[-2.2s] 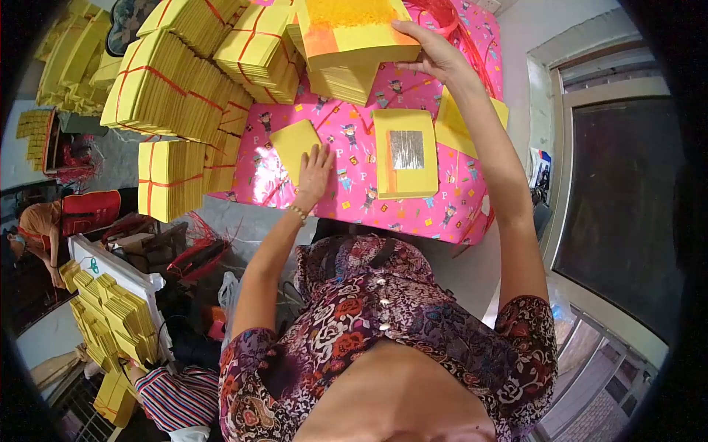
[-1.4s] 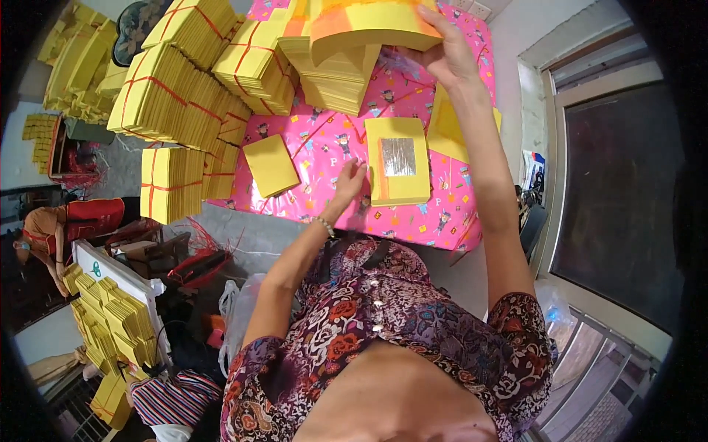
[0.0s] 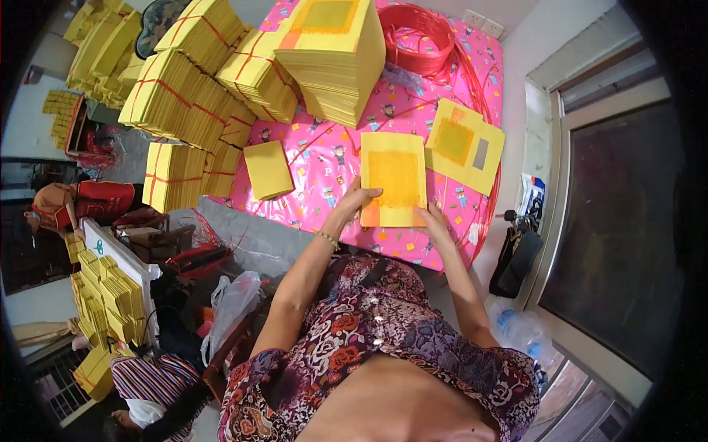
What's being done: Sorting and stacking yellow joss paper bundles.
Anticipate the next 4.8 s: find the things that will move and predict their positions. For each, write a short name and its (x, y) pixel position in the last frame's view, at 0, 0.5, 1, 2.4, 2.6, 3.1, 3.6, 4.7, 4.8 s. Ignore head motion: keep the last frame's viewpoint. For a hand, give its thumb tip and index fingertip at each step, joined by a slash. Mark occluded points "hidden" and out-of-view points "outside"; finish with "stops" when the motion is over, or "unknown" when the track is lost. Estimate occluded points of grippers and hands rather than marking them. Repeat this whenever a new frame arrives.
stack of yellow joss paper with orange square: (393, 180) (384, 179) (376, 180) (381, 146) stops
small bundle of yellow joss paper: hidden hidden hidden (389, 177) (389, 176) (389, 175) (393, 161) (398, 181) (399, 181)
left hand: (380, 189)/(375, 174) (383, 189)/(365, 177) (373, 188)/(357, 176) (370, 212)/(369, 210) (370, 211)/(368, 210) (372, 210)/(369, 209) (379, 195)/(386, 179) (390, 190)/(387, 164) (390, 191)/(387, 164)
right hand: (417, 208)/(418, 199) (414, 207)/(422, 203) (416, 212)/(428, 203) (413, 215)/(418, 214) (413, 215)/(418, 214) (413, 212)/(418, 210) (427, 179)/(441, 166) (396, 195)/(408, 172) (396, 194)/(409, 172)

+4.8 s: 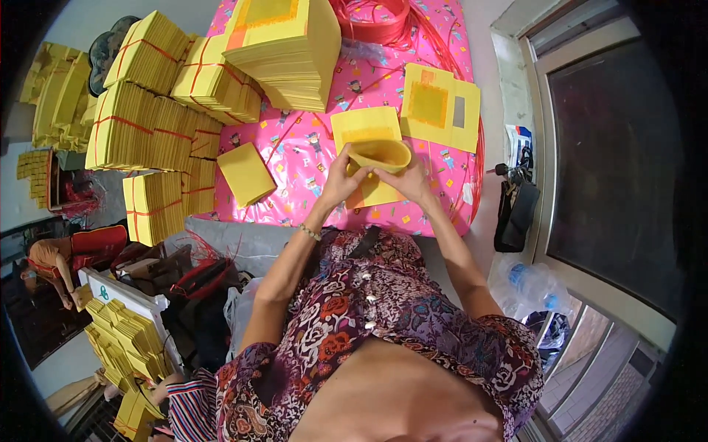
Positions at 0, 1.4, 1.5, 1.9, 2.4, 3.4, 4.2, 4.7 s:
small bundle of yellow joss paper: (378, 157) (381, 158) (383, 159) (387, 162) (384, 166) (349, 189) (322, 188) (319, 200)
left hand: (371, 169)/(363, 142) (372, 142)/(375, 136) (374, 144)/(376, 136) (373, 157)/(371, 141) (368, 164)/(364, 143) (336, 177)/(332, 156) (305, 178)/(300, 161) (304, 187)/(301, 170)
right hand: (378, 171)/(386, 146) (389, 156)/(387, 142) (389, 157)/(388, 142) (389, 170)/(395, 143) (387, 178)/(396, 145) (371, 168)/(365, 173) (342, 197)/(341, 201) (338, 170)/(337, 177)

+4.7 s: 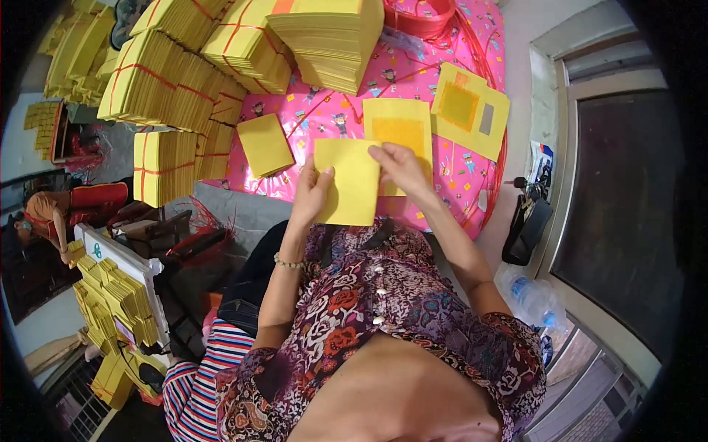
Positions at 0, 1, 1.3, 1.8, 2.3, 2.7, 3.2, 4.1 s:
small bundle of yellow joss paper: (346, 181) (266, 142) stops
left hand: (330, 166)/(329, 148) (254, 139)/(255, 134) (255, 137)/(254, 133) (258, 141)/(254, 139) (251, 138)/(234, 135) (345, 176)/(342, 164) (370, 186)/(369, 175) (370, 187)/(367, 178)
right hand: (368, 155)/(364, 162) (400, 167)/(396, 165) (415, 172)/(412, 167) (418, 179)/(418, 171) (414, 199)/(414, 181) (415, 195)/(417, 183) (415, 186)/(416, 183) (413, 184)/(416, 181)

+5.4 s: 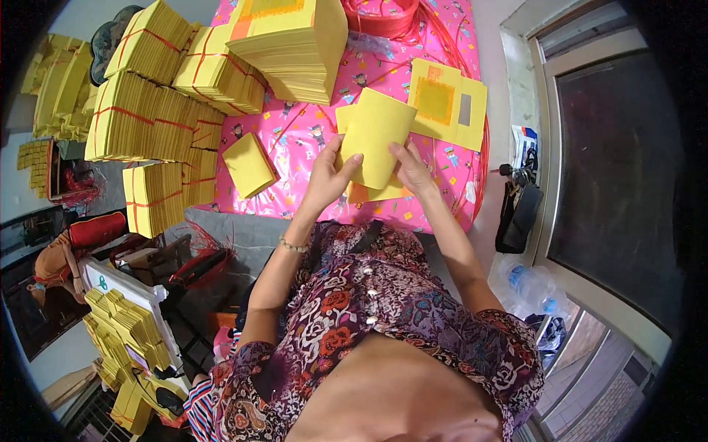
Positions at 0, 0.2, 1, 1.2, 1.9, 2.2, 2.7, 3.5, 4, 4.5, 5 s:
small bundle of yellow joss paper: (376, 138) (383, 145) (377, 152) (375, 151) (379, 156) (378, 165) (359, 168) (342, 170) (331, 165) (333, 182) (244, 170)
left hand: (362, 158)/(358, 138) (357, 151)/(344, 124) (365, 142)/(368, 129) (365, 140)/(368, 129) (365, 150)/(361, 132) (364, 157)/(360, 138) (343, 158)/(343, 140) (326, 158)/(327, 143) (314, 156)/(314, 143) (319, 172)/(319, 159) (229, 171)/(229, 165)
right hand: (391, 143)/(384, 128) (395, 148)/(387, 131) (391, 144)/(390, 130) (390, 143)/(388, 130) (389, 152)/(396, 127) (399, 139)/(396, 126) (383, 144)/(377, 151) (360, 174)/(359, 183) (355, 189)/(352, 197) (371, 155)/(366, 158) (400, 171)/(398, 167)

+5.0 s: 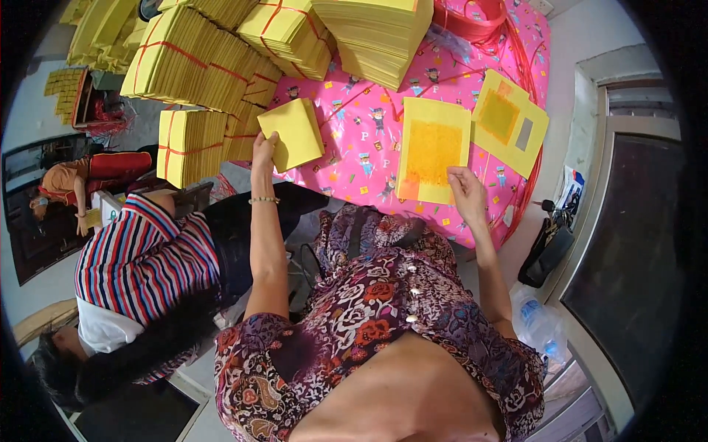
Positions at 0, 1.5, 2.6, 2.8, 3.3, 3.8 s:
small bundle of yellow joss paper: hidden hidden (432, 148) (434, 148) (441, 133) (450, 142)
left hand: (275, 131)/(276, 124) (403, 205)/(410, 178) (398, 192)/(402, 177) (406, 196)/(405, 176) (411, 164)/(428, 151) (438, 157)/(437, 131)
right hand: (452, 177)/(450, 172) (444, 203)/(447, 190) (443, 195)/(446, 192) (443, 194)/(446, 192) (467, 168)/(495, 154) (458, 155)/(450, 129)

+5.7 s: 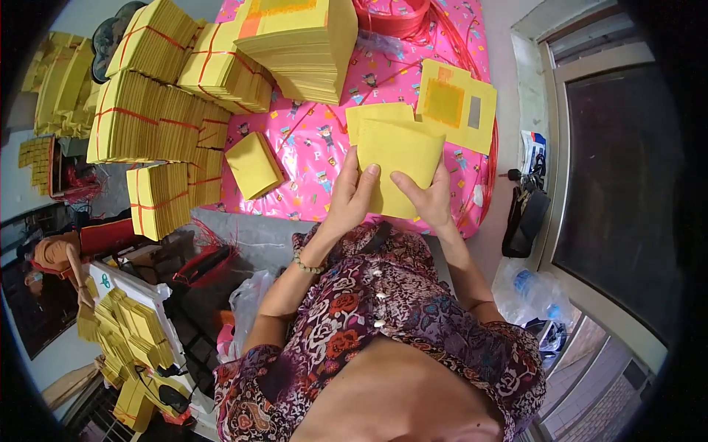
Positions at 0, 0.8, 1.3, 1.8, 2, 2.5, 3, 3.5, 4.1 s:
small bundle of yellow joss paper: (397, 168) (382, 167) (368, 173) (350, 182) (343, 185) (352, 199) (301, 185) (252, 163) (255, 165)
left hand: (375, 166)/(375, 144) (365, 154)/(372, 142) (351, 160)/(355, 144) (333, 175)/(335, 161) (325, 180)/(326, 167) (333, 191)/(332, 175) (281, 184)/(282, 175) (238, 164)/(240, 159) (245, 165)/(239, 166)
right hand: (397, 172)/(408, 143) (403, 139)/(396, 136) (387, 162)/(382, 167) (368, 198)/(367, 202) (365, 210)/(362, 210) (370, 169)/(365, 173) (355, 184)/(352, 182) (408, 182)/(408, 176) (406, 189)/(408, 179)

